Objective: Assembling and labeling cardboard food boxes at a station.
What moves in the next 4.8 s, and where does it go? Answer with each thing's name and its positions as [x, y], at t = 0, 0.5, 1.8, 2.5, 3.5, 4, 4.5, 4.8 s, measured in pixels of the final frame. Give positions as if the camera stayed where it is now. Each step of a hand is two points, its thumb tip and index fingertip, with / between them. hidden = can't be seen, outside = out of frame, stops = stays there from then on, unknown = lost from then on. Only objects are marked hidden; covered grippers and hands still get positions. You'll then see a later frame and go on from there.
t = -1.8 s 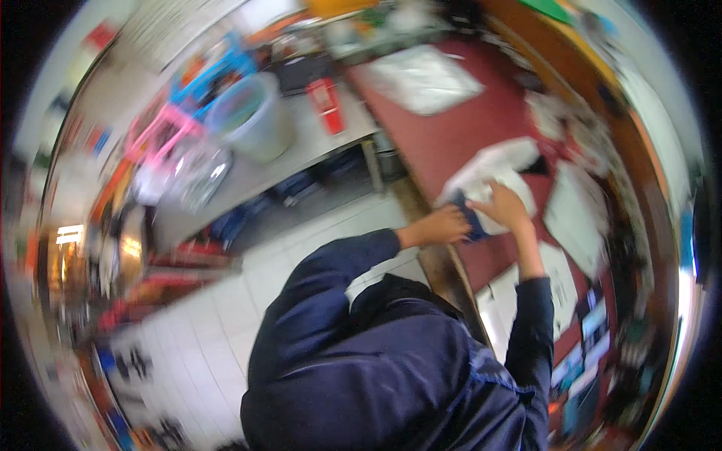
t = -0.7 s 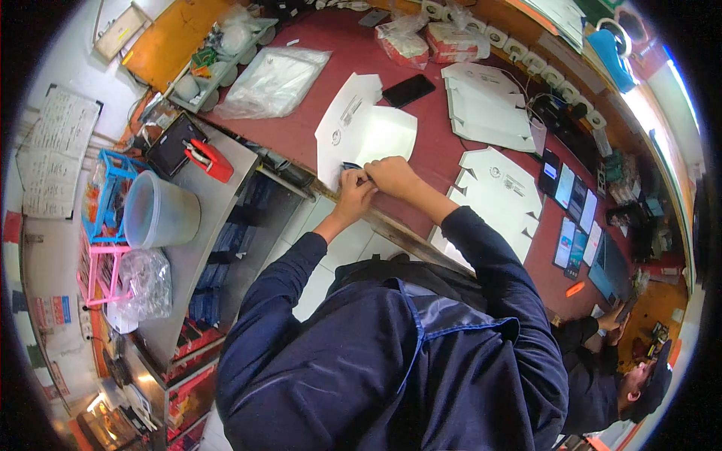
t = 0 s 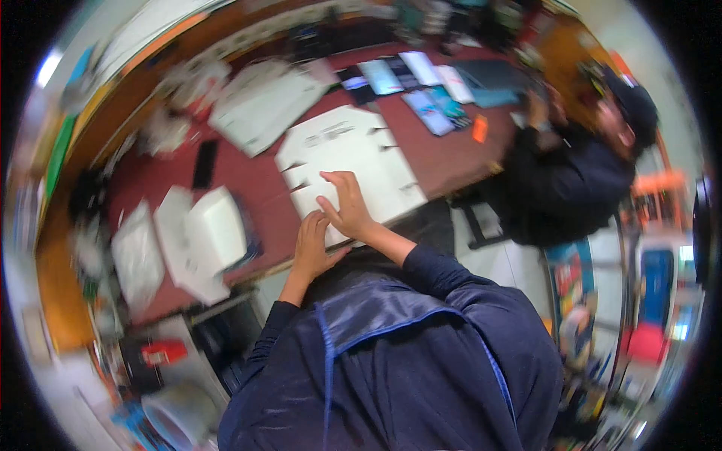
white, blue and orange cardboard food box: [350, 167] [344, 171] [347, 170] [319, 173] [288, 171] [292, 177] [319, 174] [308, 179]
left hand: [342, 247]/[326, 217] [346, 231]/[350, 207] [343, 203]/[341, 207] [328, 180]/[344, 178] [339, 197]/[334, 174] [339, 201]/[339, 183] [349, 184]/[351, 173] [336, 174]/[333, 167]
right hand: [322, 198]/[325, 175] [456, 227]/[457, 223] [447, 112]/[448, 100] [386, 220]/[360, 201] [360, 213]/[346, 198] [358, 209]/[347, 188] [368, 196]/[361, 178] [404, 114]/[409, 97]

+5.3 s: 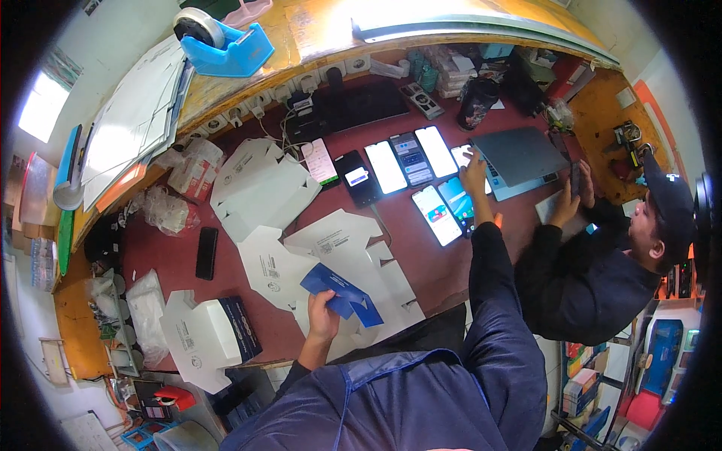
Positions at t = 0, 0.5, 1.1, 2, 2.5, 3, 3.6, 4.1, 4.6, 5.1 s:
white, blue and orange cardboard food box: [314, 282] [308, 290] [263, 296] [290, 286] [292, 283] [298, 282] [307, 278] [316, 274] [320, 276] [323, 275]
left hand: [328, 292]/[333, 282] [330, 305]/[328, 289] [288, 327]/[277, 305] [305, 308]/[300, 290] [308, 306]/[301, 285] [313, 302]/[302, 284] [323, 299]/[312, 283] [331, 293]/[326, 277] stops
right hand: [464, 168]/[469, 149] [468, 169]/[473, 151] [464, 164]/[462, 148] [471, 168]/[471, 153] [472, 166]/[473, 153] [471, 167]/[472, 154] [475, 166]/[472, 154] [486, 174]/[483, 162] [476, 175]/[475, 172] [471, 195]/[463, 185]

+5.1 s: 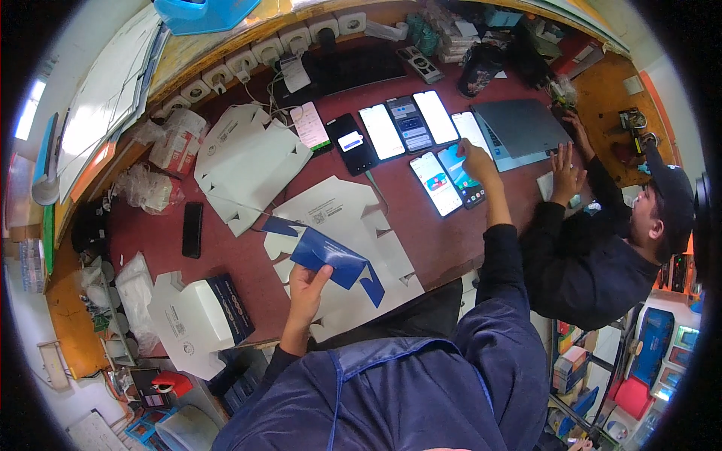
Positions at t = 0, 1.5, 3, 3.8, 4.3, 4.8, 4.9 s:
white, blue and orange cardboard food box: [316, 248] [321, 204] [304, 234] [281, 332] [310, 308] [342, 358] [343, 355]
left hand: [328, 268]/[323, 250] [349, 245]/[350, 236] [333, 250]/[327, 231] [346, 347]/[337, 323] [320, 339]/[328, 328] [341, 362]/[346, 342] [341, 363]/[346, 341]
right hand: [471, 163]/[462, 152] [471, 114]/[472, 103] [357, 290]/[351, 261] [325, 369]/[316, 345] [374, 347]/[352, 313] [343, 363]/[342, 348] [347, 343]/[346, 330]

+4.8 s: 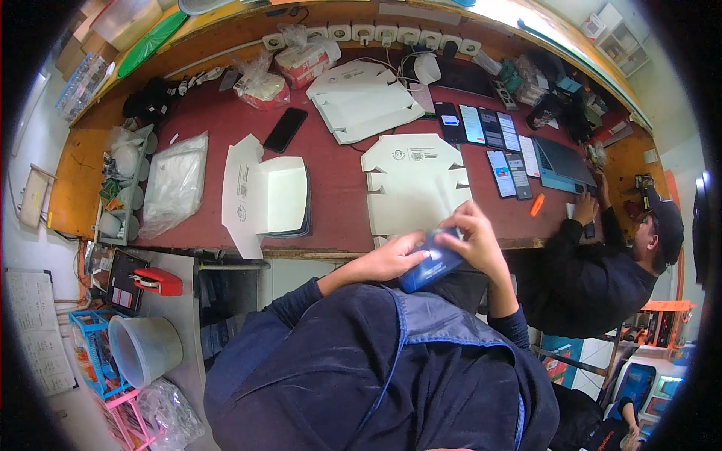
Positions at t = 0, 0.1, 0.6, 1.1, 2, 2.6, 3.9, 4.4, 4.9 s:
white, blue and orange cardboard food box: [431, 250] [432, 249] [439, 244] [407, 206] [427, 237] [421, 229] [441, 225] [437, 219] [317, 206]
left hand: [429, 254]/[433, 242] [427, 256]/[431, 243] [409, 239]/[416, 221] [371, 238]/[358, 215] [377, 234]/[381, 216] [380, 234]/[375, 232] [407, 218]/[407, 213] [373, 218]/[369, 206] [301, 248]/[292, 234]
right hand: [436, 251]/[439, 236] [444, 232]/[451, 216] [462, 274]/[459, 238] [449, 280]/[447, 231] [388, 233]/[392, 224] [383, 248]/[388, 233] [395, 235]/[398, 220] [442, 224]/[458, 206] [320, 162]/[314, 155]

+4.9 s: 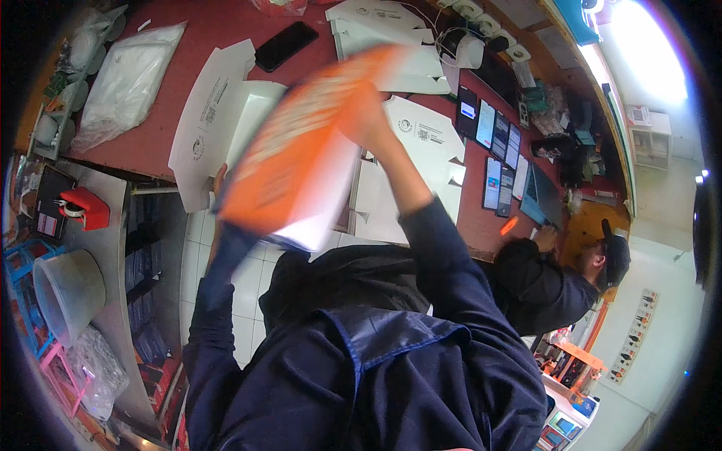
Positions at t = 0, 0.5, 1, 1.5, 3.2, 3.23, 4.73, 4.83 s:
white, blue and orange cardboard food box: [307, 158] [250, 119] [257, 109] [250, 114] [236, 114] [237, 113] [242, 94] [242, 94]
long printed receipt: [469, 52] [469, 52] [469, 52] [469, 52] [469, 52] [469, 52] [495, 71] [485, 65]
left hand: [264, 196]/[257, 177] [266, 192]/[250, 187] [265, 193]/[257, 181] [262, 194]/[255, 182] [262, 180]/[243, 173] [256, 182]/[229, 174] [471, 66]/[471, 40] [469, 64]/[469, 38]
right hand: [333, 105]/[327, 92] [284, 80]/[278, 68] [234, 173]/[236, 166] [224, 183]/[230, 173] [265, 188]/[268, 170] [256, 195]/[260, 173] [456, 89]/[490, 70] [473, 79]/[504, 67]

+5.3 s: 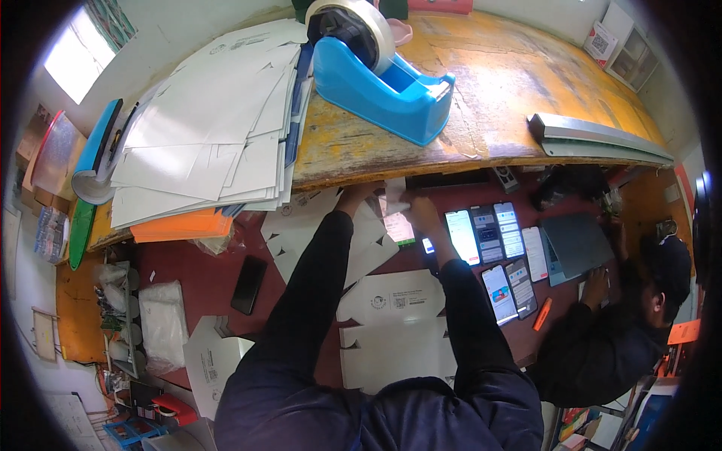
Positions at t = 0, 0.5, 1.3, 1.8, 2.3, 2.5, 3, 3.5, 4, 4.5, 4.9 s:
long printed receipt: [396, 196] [415, 205] [398, 267] [434, 330] [396, 416] [392, 418] [417, 404] [479, 336] [542, 157] [541, 146] [530, 140]
short printed receipt slip: hidden hidden hidden hidden hidden hidden [327, 401] [309, 363] [302, 357] [279, 406] [272, 416]
left hand: [388, 185]/[380, 166] [388, 181]/[379, 166] [385, 183]/[378, 161] [393, 357]/[386, 345] [380, 407]/[378, 400] [382, 407]/[383, 404] [351, 390]/[350, 390] [317, 344]/[320, 343] [300, 358]/[298, 352] [311, 434]/[266, 377] [305, 442]/[261, 396]
right hand: [405, 214]/[403, 205] [397, 208]/[408, 203] [400, 272]/[415, 251] [488, 316]/[497, 299] [394, 411]/[401, 401] [389, 418]/[397, 412] [460, 419]/[467, 407] [534, 352]/[536, 351] [559, 136]/[558, 121] [562, 118]/[570, 115] [552, 136]/[561, 116]

